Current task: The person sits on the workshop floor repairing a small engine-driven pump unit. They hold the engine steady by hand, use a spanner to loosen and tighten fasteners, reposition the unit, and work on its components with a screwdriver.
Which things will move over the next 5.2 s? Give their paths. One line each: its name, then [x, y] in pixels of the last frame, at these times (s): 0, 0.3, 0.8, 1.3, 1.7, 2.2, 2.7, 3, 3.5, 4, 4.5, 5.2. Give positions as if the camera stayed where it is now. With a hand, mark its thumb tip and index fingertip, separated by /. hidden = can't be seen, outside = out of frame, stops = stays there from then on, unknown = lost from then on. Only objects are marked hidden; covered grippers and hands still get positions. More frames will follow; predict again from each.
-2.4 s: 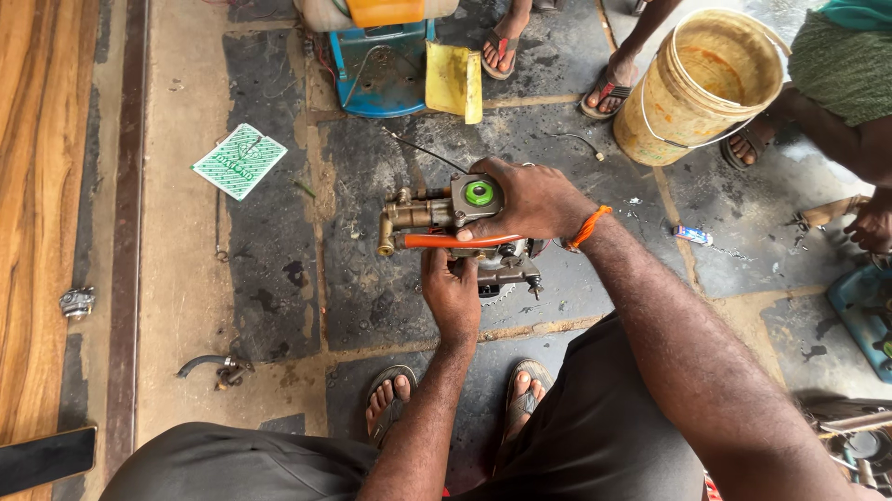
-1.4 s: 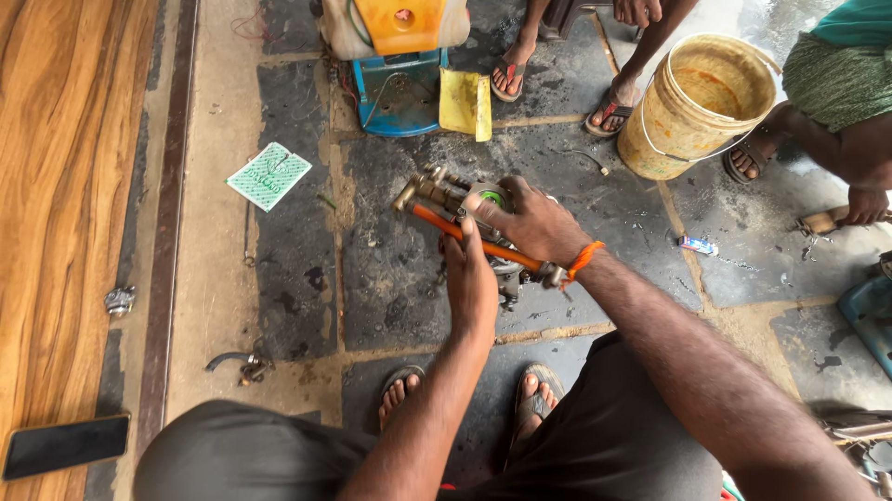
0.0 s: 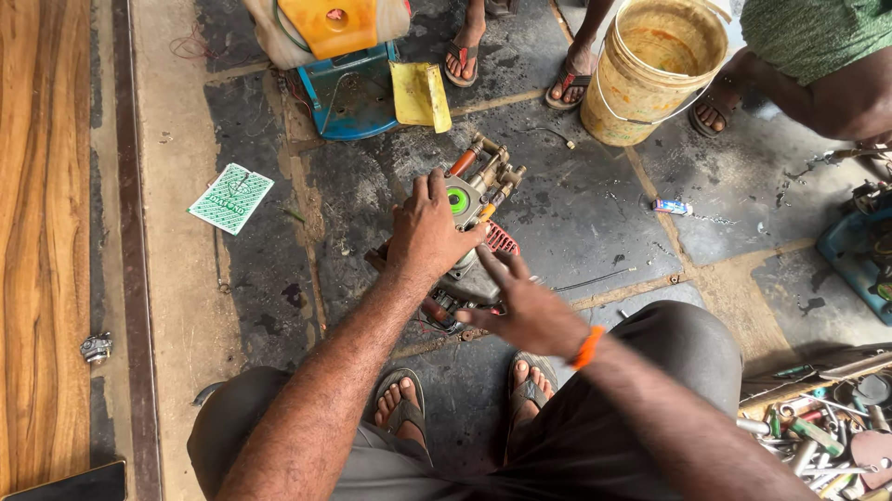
left hand: [486, 229]/[432, 168] [488, 233]/[443, 175] [469, 232]/[428, 169] [458, 235]/[429, 173] [483, 230]/[438, 164] stops
right hand: [458, 320]/[489, 244] [641, 313]/[644, 264] [654, 386]/[644, 377] [613, 412]/[615, 408] [584, 438]/[590, 436] [738, 312]/[736, 304] [494, 242]/[492, 232] [495, 248]/[492, 238] [494, 251]/[492, 234] [490, 255]/[489, 234] [489, 253]/[488, 234] [489, 257]/[487, 242]

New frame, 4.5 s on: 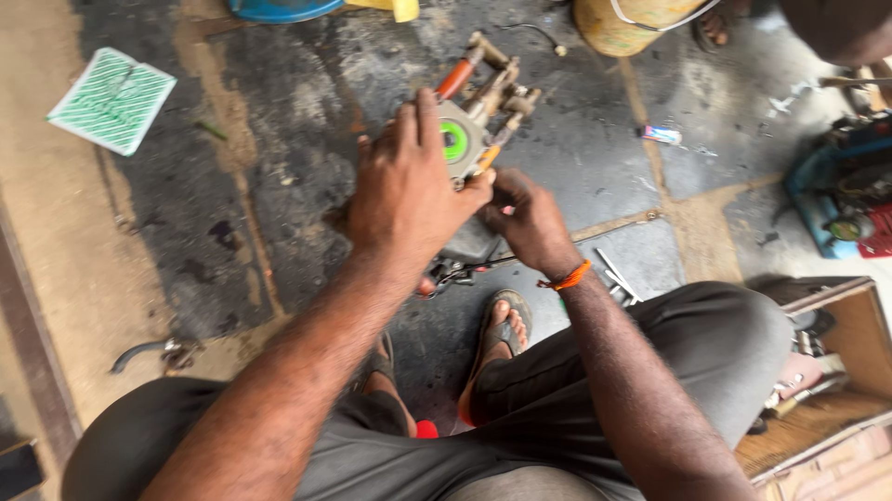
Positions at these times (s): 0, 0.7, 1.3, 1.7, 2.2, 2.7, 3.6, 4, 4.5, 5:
engine-driven pump unit with green cap: [460, 170] [459, 174] [459, 165] [464, 170] [460, 181] [462, 181] [434, 189] [437, 192] [424, 195] [441, 183]
orange and red cloth bundle: hidden hidden hidden hidden hidden hidden [588, 389] [624, 434] [601, 399] [598, 387]
left hand: [488, 179]/[412, 89] [486, 178]/[416, 88] [492, 180]/[415, 89] [488, 178]/[419, 90] [484, 180]/[418, 90] [482, 180]/[416, 89] [431, 185]/[403, 174] [426, 189]/[400, 181] [413, 184]/[388, 185] [442, 191]/[394, 109]
right hand: [480, 208]/[480, 185] [481, 212]/[479, 194] [487, 209]/[482, 188] [484, 208]/[484, 188] [475, 210]/[486, 188] [476, 202]/[482, 189] [553, 405]/[569, 380] [623, 438]/[631, 430] [585, 416]/[588, 406] [581, 401]/[586, 396]

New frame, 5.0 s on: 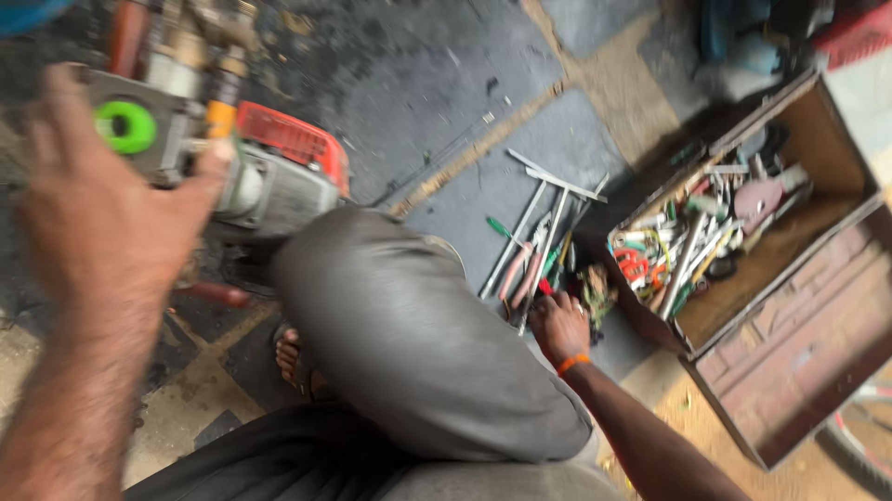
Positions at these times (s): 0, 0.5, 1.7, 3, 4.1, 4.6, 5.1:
engine-driven pump unit with green cap: [202, 160] [219, 146] [183, 133] [182, 139] [185, 138] [193, 141] [169, 152]
left hand: [209, 169]/[57, 92] [253, 136]/[78, 60] [229, 134]/[44, 67] [228, 138]/[48, 67] [232, 135]/[41, 68] [236, 135]/[49, 69] [214, 142]/[26, 73]
right hand: [532, 311]/[538, 303] [609, 137]/[596, 110] [282, 214]/[283, 193] [246, 218]/[247, 183] [286, 243]/[280, 140] [275, 230]/[270, 190] [249, 229]/[258, 194]

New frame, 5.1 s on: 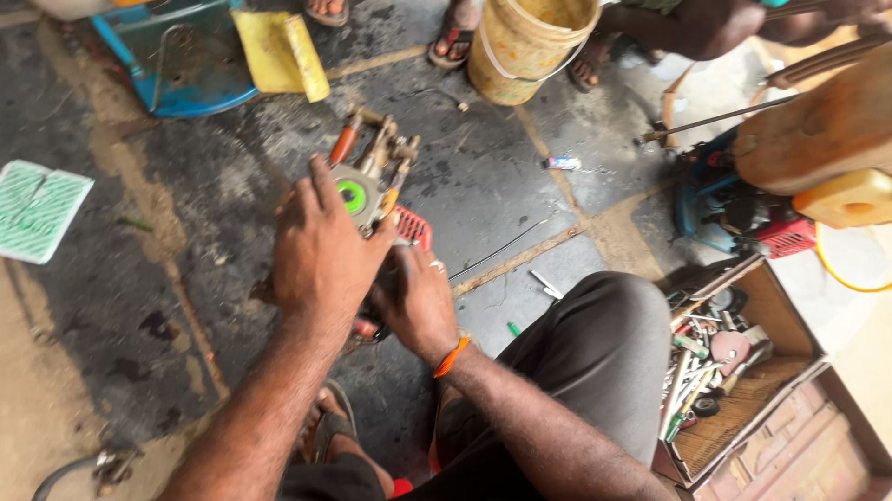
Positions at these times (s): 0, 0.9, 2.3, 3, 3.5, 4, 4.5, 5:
engine-driven pump unit with green cap: [362, 220] [364, 226] [382, 228] [375, 222] [368, 219] stops
long T-handle socket wrench: hidden hidden [572, 340] [554, 279] [521, 164] [488, 164] [484, 168] [466, 155]
left hand: [391, 219]/[307, 158] [394, 221]/[309, 156] [398, 233]/[337, 151] [395, 228]/[329, 153] [392, 228]/[324, 152] [391, 225]/[320, 152] stops
right hand: [372, 286]/[389, 261] [366, 279]/[384, 264] [554, 355]/[563, 354] unknown

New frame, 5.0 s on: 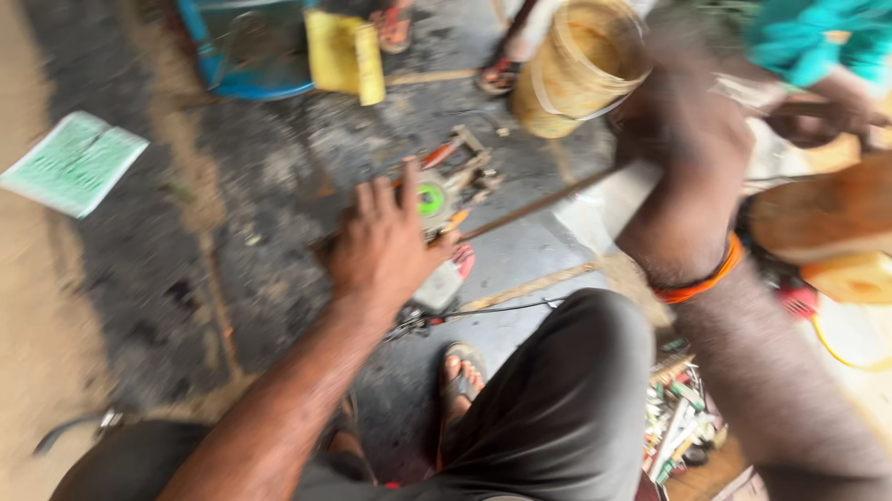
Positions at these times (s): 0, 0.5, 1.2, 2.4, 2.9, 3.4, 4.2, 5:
long T-handle socket wrench: [571, 191] [574, 186] [583, 181] [570, 174] [565, 175] [565, 231] [586, 195] [575, 175]
right hand: [715, 126]/[643, 136] [640, 96]/[556, 84] [661, 93]/outside [602, 96]/[593, 43] [554, 155]/[530, 235] [694, 249]/[541, 270] [678, 230]/[591, 91] [605, 63]/[632, 121]

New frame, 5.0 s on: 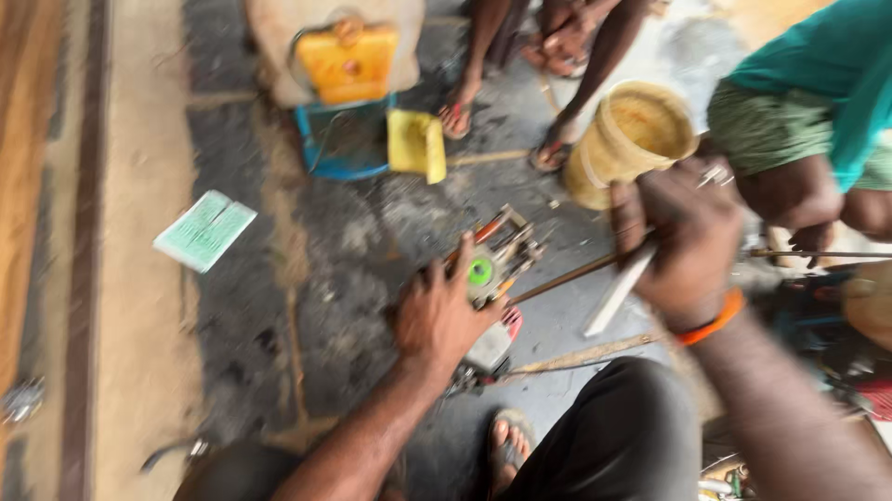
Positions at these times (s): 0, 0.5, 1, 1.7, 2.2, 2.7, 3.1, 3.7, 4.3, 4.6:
long T-handle socket wrench: [599, 264] [570, 282] [608, 308] [579, 316] [597, 361] [520, 346] [614, 367] [598, 334] [551, 318] [523, 327]
left hand: [505, 304]/[461, 234] [507, 306]/[464, 237] [506, 307]/[457, 241] [504, 306]/[455, 240] [495, 315]/[455, 244] [498, 309]/[454, 246] [489, 320]/[452, 248] [497, 317]/[455, 247] [503, 307]/[455, 238] [502, 305]/[456, 241]
right hand: [614, 184]/[642, 226] [615, 197]/[646, 231] [772, 256]/[682, 304] [693, 272]/[626, 277] [530, 325]/[480, 392] [580, 364]/[560, 331] [582, 310]/[550, 231] [616, 303]/[563, 215] [568, 280]/[498, 255] [535, 348]/[525, 257]

